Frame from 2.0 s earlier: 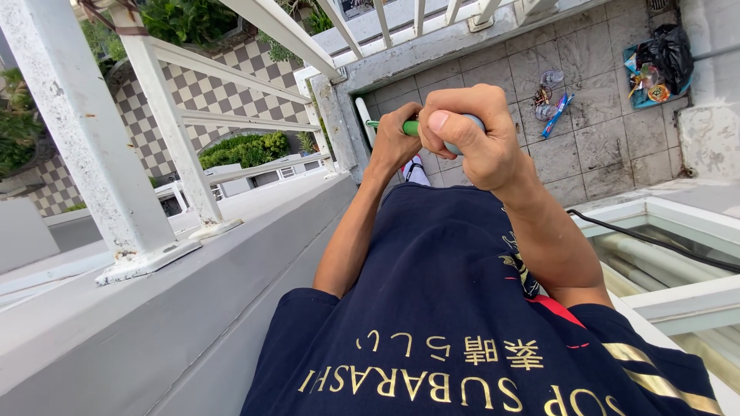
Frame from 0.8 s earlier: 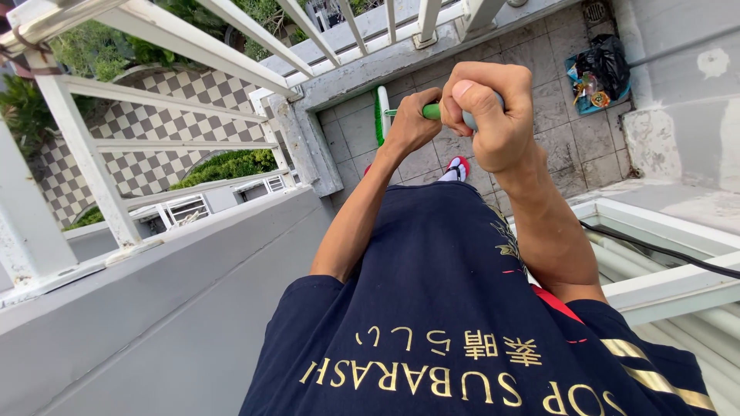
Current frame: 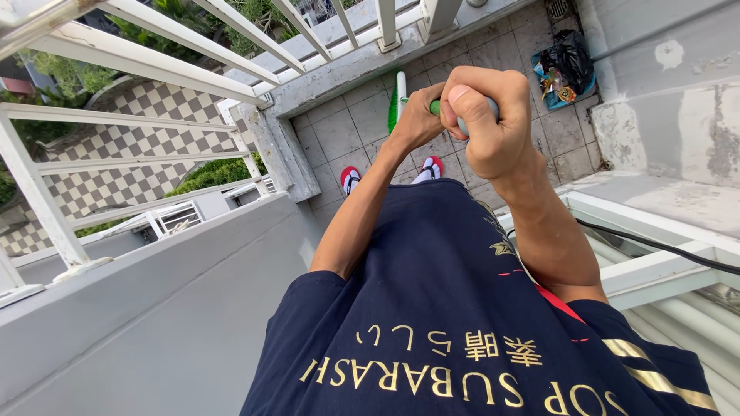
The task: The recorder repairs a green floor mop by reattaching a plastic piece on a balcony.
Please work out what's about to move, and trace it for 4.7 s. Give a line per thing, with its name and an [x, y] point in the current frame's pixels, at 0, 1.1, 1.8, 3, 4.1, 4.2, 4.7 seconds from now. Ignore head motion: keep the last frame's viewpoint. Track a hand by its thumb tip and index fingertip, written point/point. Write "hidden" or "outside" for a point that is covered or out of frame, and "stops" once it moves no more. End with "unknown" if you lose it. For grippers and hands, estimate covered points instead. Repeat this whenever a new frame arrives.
green long-handled floor brush: [434, 107] [450, 106] [428, 111] [448, 146] [492, 159] [503, 161] [513, 185]
left hand: [461, 114]/[457, 101] [467, 118]/[465, 105] [453, 116]/[445, 106] [451, 138]/[455, 131] [512, 154]/[506, 134] [521, 151]/[515, 135] [524, 159]/[515, 152]
right hand: [458, 91]/[457, 123] [442, 92]/[443, 116] [466, 86]/[460, 123] [501, 137]/[486, 165] [542, 155]/[529, 188] [554, 160]/[542, 193] [583, 206]/[569, 228]

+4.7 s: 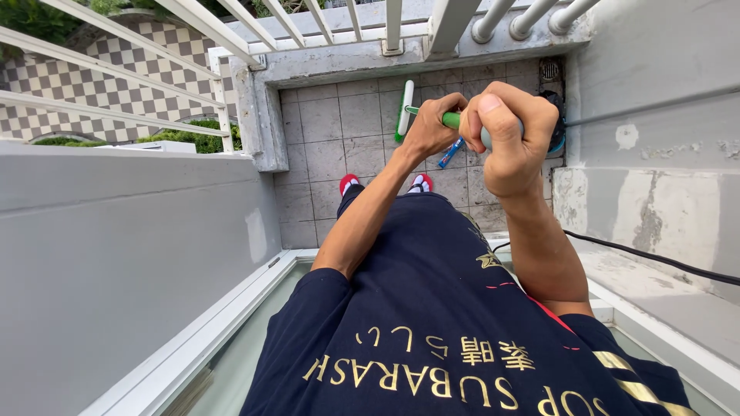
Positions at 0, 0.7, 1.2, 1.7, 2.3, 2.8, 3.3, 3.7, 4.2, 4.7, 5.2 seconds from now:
green long-handled floor brush: [449, 119] [341, 153] [270, 151] [260, 153] [300, 145] [364, 141] [398, 141] [412, 142] [396, 152] [343, 159] [261, 176]
left hand: [469, 120]/[464, 112] [363, 148]/[365, 142] [303, 146]/[301, 143] [298, 148]/[300, 145] [336, 139]/[338, 134] [393, 138]/[395, 134] [435, 143]/[432, 133] [446, 141]/[442, 134] [435, 147]/[429, 137] [367, 153]/[370, 145] [294, 167]/[297, 162]
right hand: [492, 99]/[478, 134] [367, 142]/[366, 171] [256, 131]/[268, 159] [232, 143]/[244, 159] [274, 136]/[283, 155] [358, 134]/[363, 153] [391, 137]/[396, 147] [393, 143]/[402, 150] [384, 159]/[397, 169] [342, 156]/[354, 175] [229, 176]/[242, 186]

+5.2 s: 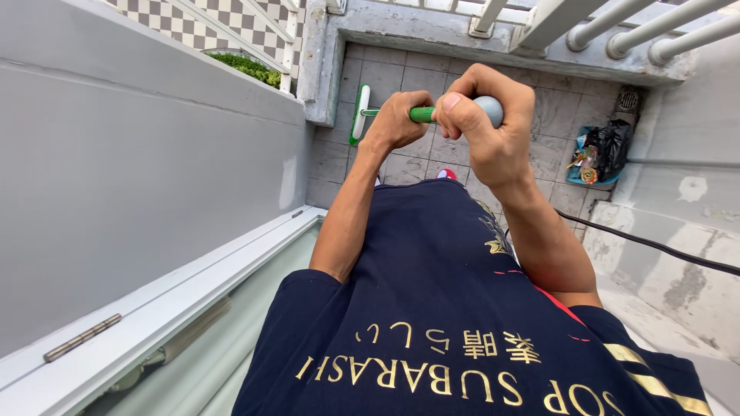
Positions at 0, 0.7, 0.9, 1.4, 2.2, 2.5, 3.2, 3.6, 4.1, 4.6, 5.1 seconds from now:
green long-handled floor brush: [419, 114] [377, 109] [377, 109] [382, 114] [362, 131] [363, 132] [354, 118] [412, 128] [459, 135] [479, 143] [407, 160]
left hand: [425, 117]/[429, 113] [398, 112]/[401, 109] [401, 113]/[403, 110] [421, 126]/[421, 117] [396, 123]/[403, 122] [393, 137]/[395, 123] [390, 124]/[387, 115] [435, 125]/[434, 119] [477, 130]/[472, 124] [482, 144]/[478, 135] [430, 156]/[420, 161]
right hand: [452, 99]/[452, 115] [379, 101]/[384, 119] [375, 99]/[380, 118] [361, 111]/[373, 123] [300, 124]/[309, 130] [294, 115]/[310, 131] [344, 109]/[361, 129] [420, 111]/[427, 136] [480, 121]/[484, 147] [462, 143]/[472, 163] [405, 154]/[419, 168]

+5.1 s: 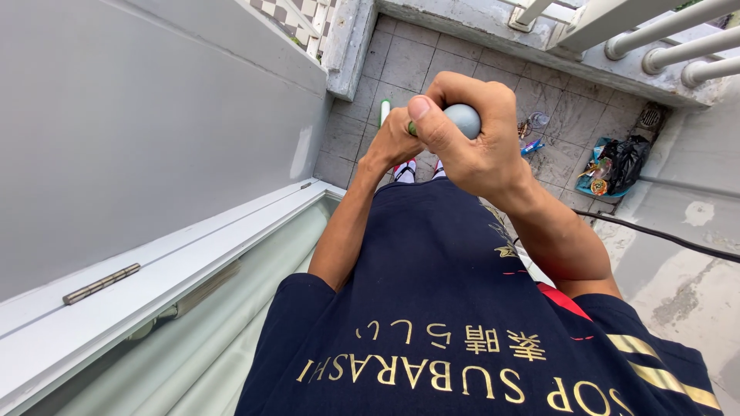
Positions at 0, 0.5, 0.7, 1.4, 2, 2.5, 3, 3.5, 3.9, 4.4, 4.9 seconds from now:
green long-handled floor brush: [413, 127] [326, 114] [305, 106] [346, 74] [404, 85] [458, 96] [494, 110] [518, 113] [429, 85] [401, 70] [441, 90]
left hand: [436, 132]/[424, 137] [359, 110]/[355, 121] [341, 96]/[335, 99] [359, 81]/[359, 88] [422, 95]/[415, 81] [478, 111]/[471, 89] [507, 115]/[508, 106] [525, 124]/[518, 98] [455, 95]/[450, 92] [429, 89]/[428, 80] [463, 109]/[463, 98]
right hand: [416, 107]/[427, 129] [296, 84]/[323, 105] [275, 78]/[299, 94] [300, 58]/[326, 75] [370, 74]/[385, 94] [433, 85]/[441, 101] [483, 102]/[489, 117] [504, 97]/[516, 122] [452, 52]/[453, 89] [410, 47]/[413, 78] [461, 76]/[460, 106]

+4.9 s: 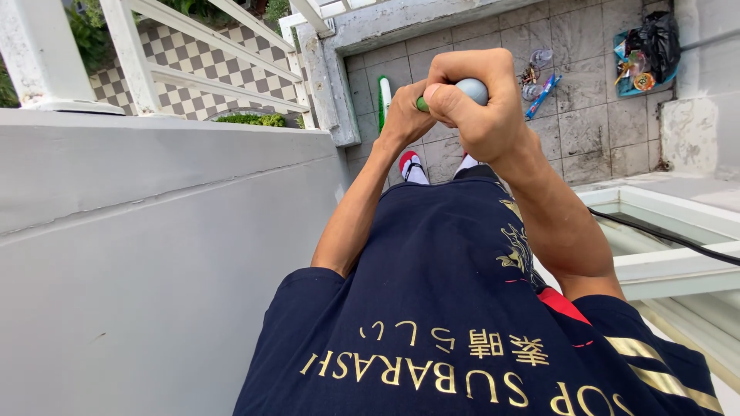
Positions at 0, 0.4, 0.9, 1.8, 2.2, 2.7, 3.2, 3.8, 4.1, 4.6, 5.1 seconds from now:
green long-handled floor brush: [422, 104] [448, 97] [493, 70] [469, 85] [422, 82] [373, 57] [283, 59] [300, 53] [340, 49] [413, 41] [481, 27]
left hand: [448, 103]/[443, 94] [478, 98]/[473, 89] [501, 84]/[489, 62] [490, 82]/[487, 77] [455, 83]/[455, 76] [397, 78]/[391, 73] [337, 62]/[331, 53] [349, 56]/[343, 46] [381, 55]/[373, 44] [441, 52]/[433, 45] [501, 39]/[494, 36]
right hand: [434, 92]/[446, 114] [467, 80]/[473, 96] [485, 68]/[491, 78] [455, 88]/[458, 97] [387, 86]/[395, 92] [304, 39]/[338, 69] [239, 27]/[268, 54] [268, 10]/[292, 45] [322, 5]/[343, 40] outside/[435, 28] outside/[523, 10]

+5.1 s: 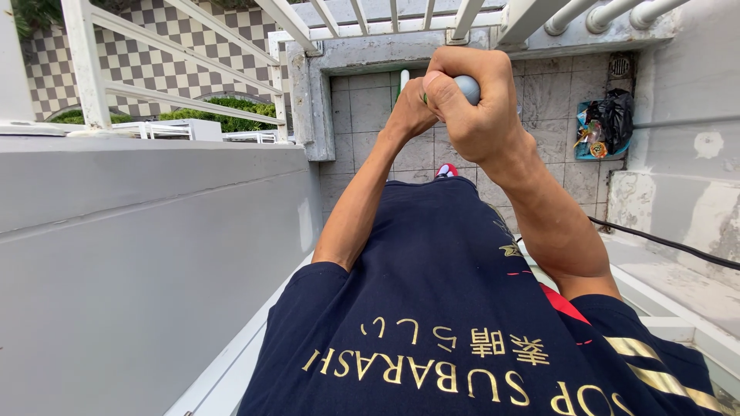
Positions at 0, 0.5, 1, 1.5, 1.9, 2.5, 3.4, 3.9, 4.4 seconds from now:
green long-handled floor brush: [424, 97] [479, 97] [494, 88] [445, 92] [419, 81] [445, 83] [539, 92] [563, 95] [577, 95]
left hand: [454, 103]/[449, 99] [478, 104]/[473, 92] [491, 99]/[485, 92] [466, 99]/[464, 82] [429, 86]/[430, 81] [448, 89]/[449, 84] [530, 93]/[530, 91] [552, 97]/[552, 93] [572, 100]/[576, 90]
right hand: [434, 76]/[440, 103] [467, 87]/[471, 104] [487, 74]/[491, 97] [482, 58]/[479, 88] [452, 42]/[452, 74] [488, 50]/[488, 78] [620, 64]/[611, 94] [645, 69]/[632, 98] [650, 66]/[636, 97]

